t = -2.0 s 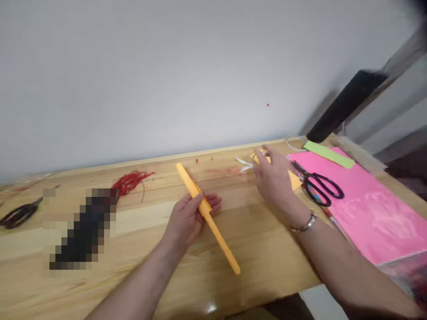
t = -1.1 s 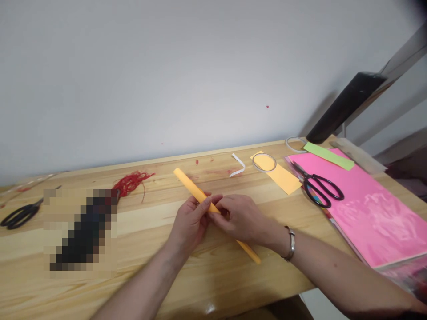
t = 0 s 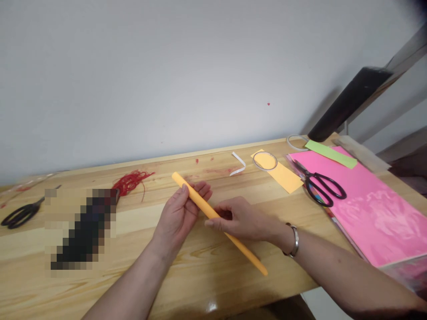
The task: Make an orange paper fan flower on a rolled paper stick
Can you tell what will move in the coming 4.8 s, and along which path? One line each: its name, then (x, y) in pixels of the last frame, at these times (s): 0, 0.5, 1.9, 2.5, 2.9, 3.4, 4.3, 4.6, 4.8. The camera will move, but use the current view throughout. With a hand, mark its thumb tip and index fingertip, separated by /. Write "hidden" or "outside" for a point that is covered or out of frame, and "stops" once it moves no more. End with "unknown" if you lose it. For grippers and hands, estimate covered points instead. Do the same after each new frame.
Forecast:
orange rolled paper stick: (218, 221) (227, 228) (225, 226) (226, 225) (227, 224) (224, 225) (216, 222) stops
left hand: (187, 184)/(195, 185) (197, 189)/(207, 185) (196, 191)/(201, 181) (204, 193)/(206, 186) (208, 196)/(209, 186) (209, 197)/(212, 195) (193, 186)/(196, 185) (180, 181)/(188, 180) (179, 181)/(186, 182)
right hand: (209, 221)/(224, 226) (212, 209)/(222, 223) (213, 212)/(226, 223) (212, 210)/(228, 221) (213, 208)/(225, 222) (214, 221)/(219, 224) (215, 230)/(234, 228) (216, 232)/(234, 230) (216, 233)/(234, 231)

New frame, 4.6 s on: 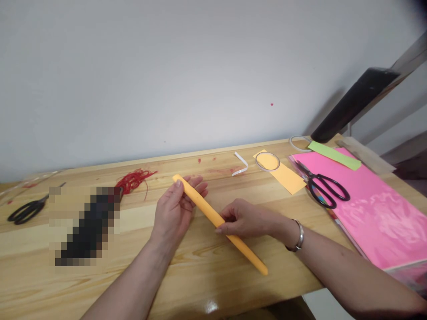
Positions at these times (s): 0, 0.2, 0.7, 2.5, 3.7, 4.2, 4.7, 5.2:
orange rolled paper stick: (219, 223) (219, 223) (196, 217) (178, 237) (197, 218) (199, 224) (213, 225) (235, 227)
bent white backing strip: (246, 164) (246, 164) (246, 164) (246, 164) (246, 164) (235, 216) hidden hidden
thin tape ring: (268, 161) (268, 161) (268, 161) (268, 161) (268, 161) (268, 161) (268, 161) (272, 150)
left hand: (183, 181)/(191, 179) (182, 180)/(189, 181) (178, 180)/(180, 183) (189, 190)/(195, 189) (209, 194)/(209, 195) (212, 196)/(202, 182) (216, 198)/(210, 184) (226, 226)/(244, 215)
right hand: (219, 231)/(237, 230) (219, 233)/(237, 231) (227, 261)/(230, 254) unknown

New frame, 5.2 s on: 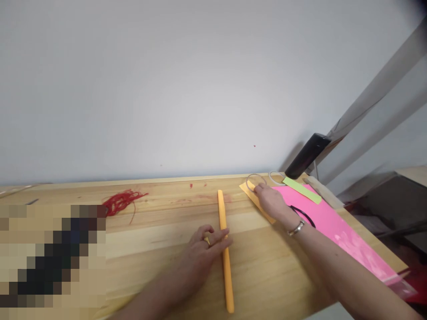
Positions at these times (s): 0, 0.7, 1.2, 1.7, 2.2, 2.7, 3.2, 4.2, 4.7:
orange rolled paper stick: (225, 244) (201, 220) (176, 197) (184, 210) stops
thin tape ring: (256, 182) (274, 186) stops
wide orange paper piece: (256, 200) (250, 190) (246, 193) (207, 227) (215, 229) (216, 233) (215, 233) (206, 222) (213, 223)
left hand: (214, 253)/(231, 240) (206, 237)/(214, 232) (186, 223)/(196, 210) (194, 219)/(201, 213) (186, 225)/(198, 214) (196, 233)/(209, 232) (198, 232)/(211, 232) (205, 224)/(210, 216) (210, 229)/(215, 219)
right hand: (261, 193)/(258, 194) (257, 199)/(257, 203) (249, 207)/(246, 207) (221, 233)/(217, 237) (216, 265)/(213, 231) (231, 240)/(216, 231) (225, 261)/(215, 235) (214, 223)/(214, 227) (216, 221)/(218, 223)

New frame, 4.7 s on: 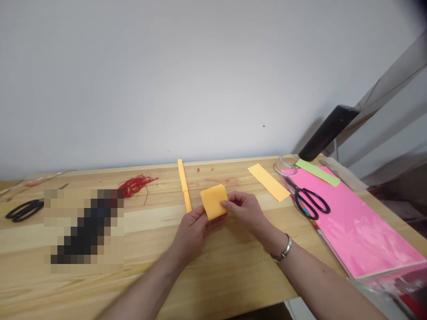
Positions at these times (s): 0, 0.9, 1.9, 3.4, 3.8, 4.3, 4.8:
wide orange paper piece: (214, 202) (215, 206) (221, 214) (228, 246) (228, 245) (218, 214) (219, 215)
left hand: (215, 209)/(221, 200) (214, 209)/(221, 207) (216, 210)/(221, 213) (226, 236)/(230, 241) (228, 234)/(229, 242) (215, 213)/(218, 217) (217, 214)/(218, 221)
right hand: (222, 202)/(224, 204) (221, 206)/(226, 208) (224, 201)/(227, 207) (225, 229)/(227, 233) (225, 229)/(226, 232) (220, 211)/(217, 209) (221, 205)/(227, 212)

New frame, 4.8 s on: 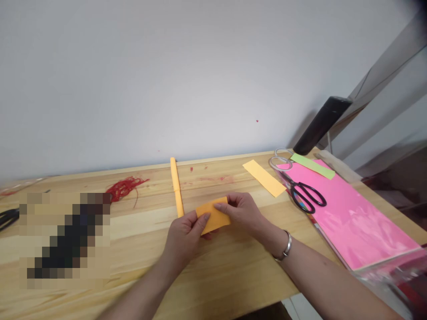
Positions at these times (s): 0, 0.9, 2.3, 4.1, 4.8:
wide orange paper piece: (213, 215) (207, 210) (207, 205) (202, 199) (202, 199)
left hand: (210, 214)/(213, 221) (205, 208)/(208, 216) (205, 209)/(209, 211) (199, 204)/(203, 208) (200, 204)/(203, 208)
right hand: (215, 204)/(222, 212) (213, 211)/(221, 220) (217, 204)/(223, 215) (269, 237)/(262, 232) (308, 203)/(310, 204)

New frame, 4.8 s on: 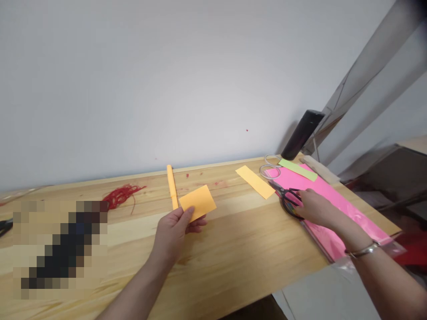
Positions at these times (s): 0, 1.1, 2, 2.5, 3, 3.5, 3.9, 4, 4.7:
wide orange paper piece: (197, 203) (183, 196) (190, 198) stops
large black scissors: (287, 197) (230, 214) (226, 216) stops
left hand: (196, 207)/(199, 211) (183, 202)/(185, 203) (189, 204)/(192, 205) (193, 205)/(195, 209) stops
right hand: (295, 204)/(297, 204) (239, 203)/(223, 234) (236, 199)/(216, 236) (240, 196)/(212, 237) (239, 198)/(216, 235) (239, 200)/(219, 234) (238, 202)/(220, 234) stops

